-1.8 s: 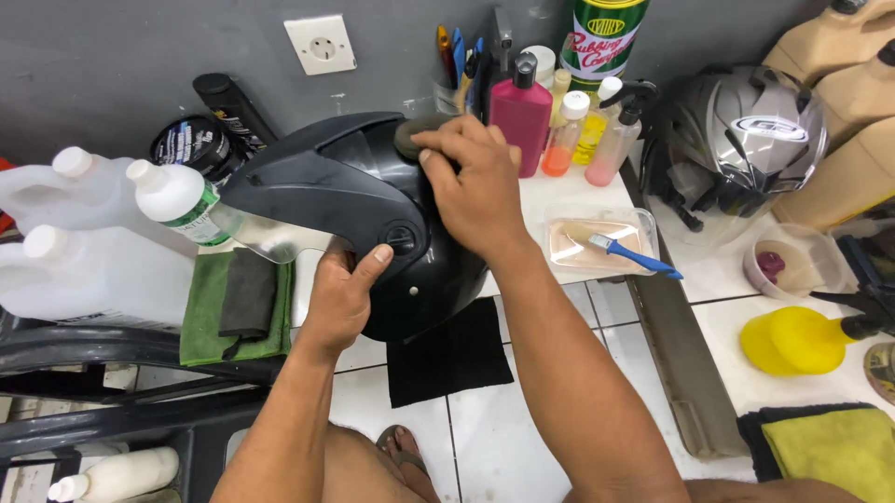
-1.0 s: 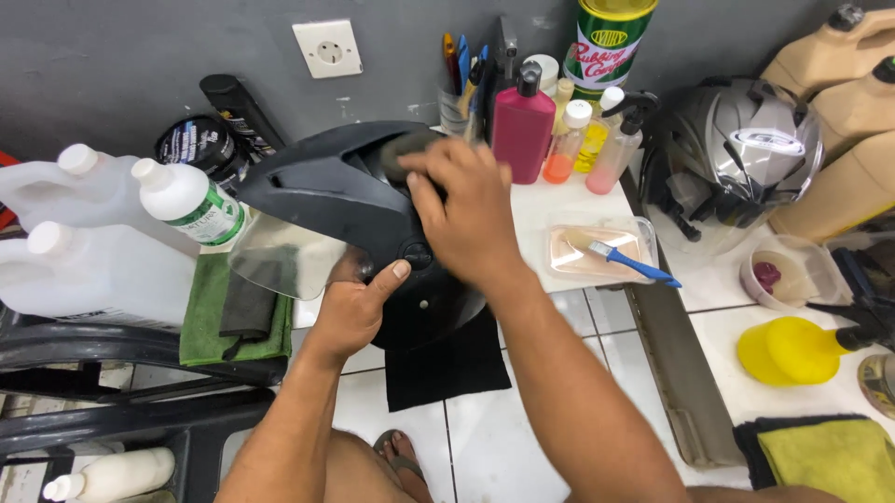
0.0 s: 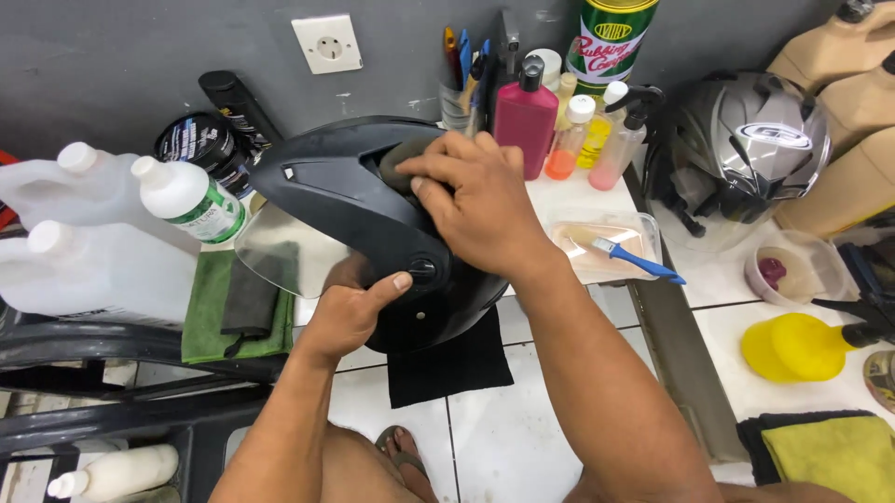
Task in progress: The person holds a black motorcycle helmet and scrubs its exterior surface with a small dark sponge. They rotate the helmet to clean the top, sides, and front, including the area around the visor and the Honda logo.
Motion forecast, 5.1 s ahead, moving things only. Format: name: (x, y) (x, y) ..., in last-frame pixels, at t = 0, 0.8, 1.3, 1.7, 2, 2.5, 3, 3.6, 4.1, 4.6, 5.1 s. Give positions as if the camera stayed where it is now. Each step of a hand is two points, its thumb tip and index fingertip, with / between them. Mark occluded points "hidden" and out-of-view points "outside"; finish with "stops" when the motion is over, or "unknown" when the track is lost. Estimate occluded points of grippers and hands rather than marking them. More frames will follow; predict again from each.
black Honda motorcycle helmet: (383, 231) (384, 219) (373, 223) (387, 205) (376, 213) (382, 208) (377, 215) (441, 230) (434, 233) stops
small dark round sponge: (404, 165) (445, 284) (459, 287) (448, 267) (437, 314) (464, 271) (437, 286) (562, 284) (462, 294) (474, 278) (485, 227)
left hand: (406, 270)/(407, 248) (378, 231)/(382, 216) (392, 214)/(397, 228) (385, 227)/(414, 233) (389, 231)/(428, 236) (401, 232)/(436, 241) (410, 231)/(441, 230) (346, 227)/(406, 211) (346, 232)/(394, 220) stops
right hand: (419, 182)/(399, 173) (439, 307)/(434, 304) (459, 306)/(457, 304) (436, 295)/(425, 289) (443, 330)/(428, 331) (464, 289)/(450, 285) (432, 306)/(422, 304) (576, 281)/(571, 270) (453, 322)/(446, 316) (470, 303)/(461, 297) (483, 252)/(471, 252)

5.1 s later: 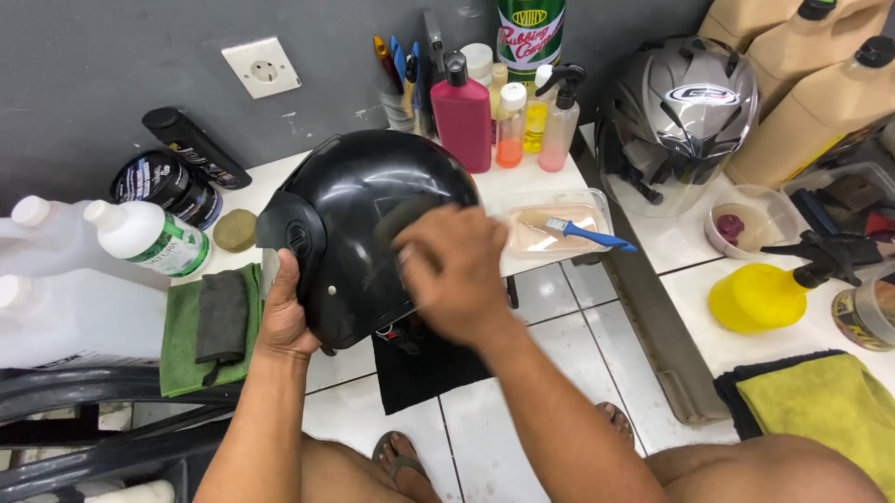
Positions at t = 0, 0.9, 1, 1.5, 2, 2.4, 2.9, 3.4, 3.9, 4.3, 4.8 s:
black Honda motorcycle helmet: (372, 233) (372, 230) (371, 235) (370, 248) (358, 246) (355, 239) (347, 258) (347, 255) (355, 248) (330, 238) (312, 236)
small dark round sponge: (407, 224) (479, 194) (480, 187) (429, 159) (436, 167) (434, 167) (417, 189) (365, 284) (353, 283) (350, 288) (393, 230)
left hand: (283, 247)/(335, 229) (277, 241)/(334, 219) (275, 242)/(334, 223) (214, 254)/(300, 228) (304, 284)/(252, 296) (376, 292)/(399, 280) (279, 252)/(351, 213) (261, 245)/(324, 217) (273, 247)/(325, 221) (207, 249)/(261, 211) (186, 256)/(235, 221)
right hand: (408, 248)/(397, 249) (475, 196)/(477, 189) (482, 184)/(487, 176) (406, 188)/(421, 149) (429, 177)/(436, 162) (433, 177)/(440, 154) (420, 220)/(414, 179) (367, 323)/(355, 305) (369, 311)/(355, 308) (359, 323)/(349, 317) (400, 265)/(387, 247)

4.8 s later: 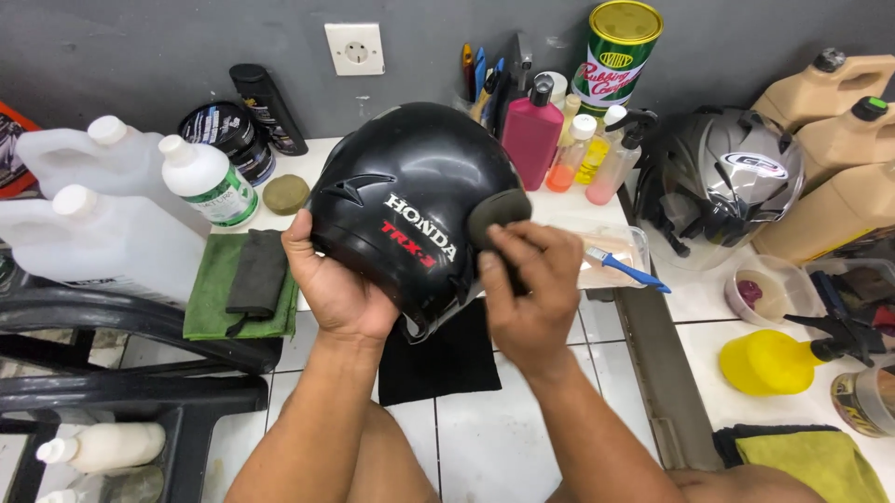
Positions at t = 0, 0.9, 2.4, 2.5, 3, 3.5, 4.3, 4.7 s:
black Honda motorcycle helmet: (417, 210) (396, 211) (418, 233) (414, 242) (414, 251) (413, 251) (408, 239) (391, 232)
small dark round sponge: (498, 219) (539, 267) (458, 249) (419, 283) (481, 219) (520, 203) (343, 268) (504, 246)
left hand: (307, 203)/(351, 182) (266, 215)/(313, 181) (310, 249)/(351, 230) (300, 251)/(341, 230) (299, 255)/(349, 234) (294, 250)/(340, 230) (289, 253)/(328, 233) (263, 241)/(319, 209)
right hand: (494, 252)/(490, 233) (532, 286)/(540, 273) (450, 285)/(441, 277) (421, 311)/(411, 307) (480, 247)/(475, 248) (528, 226)/(524, 214) (363, 309)/(341, 294) (509, 254)/(512, 232)

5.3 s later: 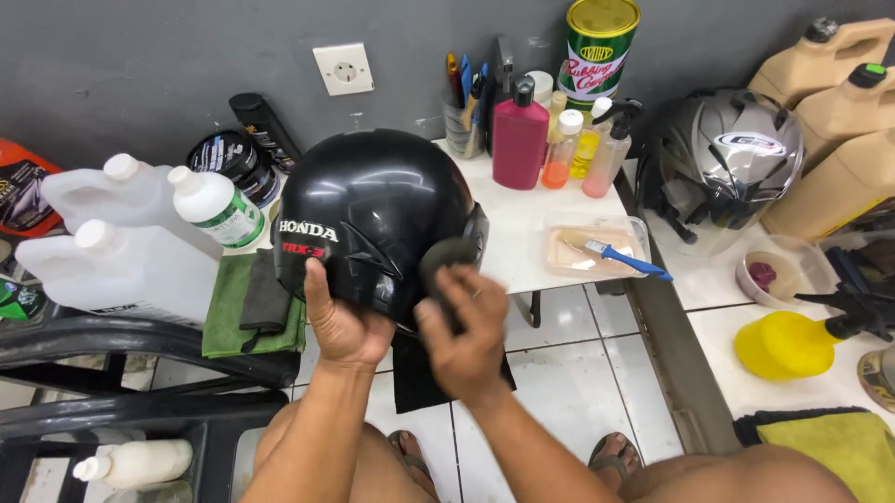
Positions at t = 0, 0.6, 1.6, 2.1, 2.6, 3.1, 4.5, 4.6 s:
black Honda motorcycle helmet: (380, 226) (392, 225) (395, 226) (385, 234) (392, 232) (391, 236) (408, 229) (401, 232)
small dark round sponge: (447, 267) (373, 300) (367, 290) (441, 307) (447, 225) (493, 193) (379, 213) (427, 161)
left hand: (306, 259)/(347, 218) (271, 233)/(329, 197) (298, 234)/(362, 209) (266, 232)/(320, 200) (299, 236)/(334, 208) (301, 233)/(336, 206) (326, 242)/(364, 213) (341, 245)/(371, 208)
right hand: (424, 306)/(440, 273) (378, 325)/(373, 329) (372, 315)/(359, 309) (444, 325)/(437, 317) (445, 244)/(442, 231) (503, 207)/(492, 200) (395, 245)/(371, 241) (444, 187)/(416, 186)

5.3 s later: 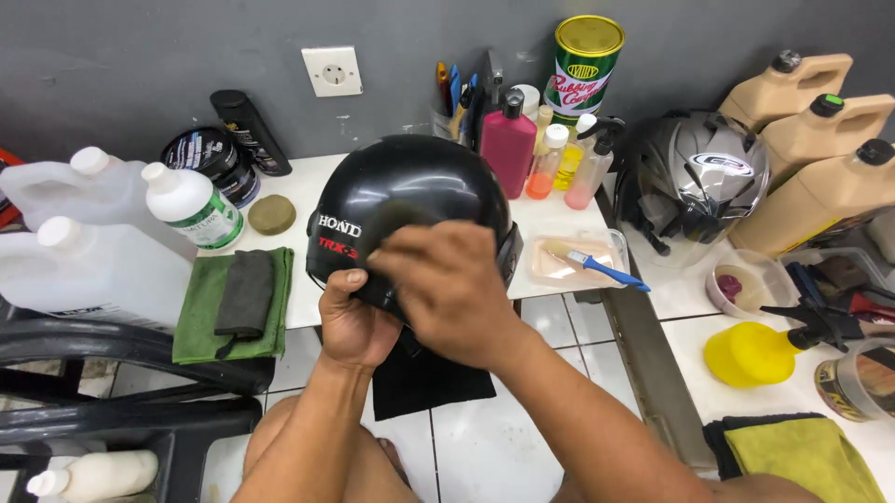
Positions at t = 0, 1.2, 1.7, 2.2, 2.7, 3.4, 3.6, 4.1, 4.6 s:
black Honda motorcycle helmet: (413, 231) (380, 268) (404, 235) (400, 226) (401, 226) (388, 230) (389, 231) (382, 240) (385, 211)
small dark round sponge: (390, 232) (538, 322) (543, 275) (515, 226) (513, 219) (474, 271) (462, 286) (472, 289) (477, 172)
left hand: (360, 268)/(384, 247) (270, 268)/(315, 228) (266, 243)/(314, 244) (300, 267)/(327, 283) (302, 270)/(326, 287) (279, 216)/(291, 213) (281, 229)/(287, 240) (309, 234)/(304, 229) (370, 264)/(315, 263)
right hand: (398, 267)/(373, 259) (540, 254)/(517, 286) (548, 213)/(517, 238) (493, 169)/(488, 209) (488, 168)/(490, 198) (395, 308)/(454, 267) (440, 260)/(480, 235) (446, 258)/(476, 244) (455, 159)/(469, 162)

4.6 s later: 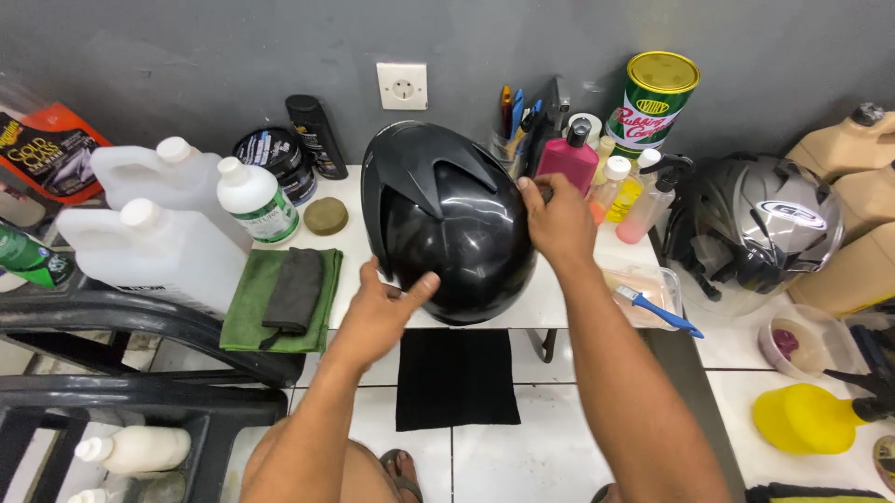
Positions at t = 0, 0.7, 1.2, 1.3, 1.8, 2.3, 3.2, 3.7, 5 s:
black Honda motorcycle helmet: (449, 224) (452, 233) (440, 237) (442, 234) (447, 238) (454, 235) (431, 230) (440, 239) (443, 244)
small dark round sponge: (543, 194) (541, 269) (535, 194) (533, 187) (464, 185) (487, 266) (536, 225) (530, 206) (486, 268)
left hand: (434, 274)/(375, 266) (408, 234)/(378, 225) (430, 238)/(390, 238) (432, 239)/(394, 235) (433, 244)/(392, 247) (432, 245)/(395, 255) (395, 231)/(368, 227) (394, 233)/(374, 213) (399, 246)/(379, 224)
right hand: (523, 179)/(535, 184) (526, 283)/(540, 266) (538, 213)/(542, 200) (538, 210)/(539, 192) (463, 196)/(457, 194) (478, 283)/(474, 266) (538, 228)/(538, 218) (536, 216)/(529, 207) (474, 299)/(472, 275)

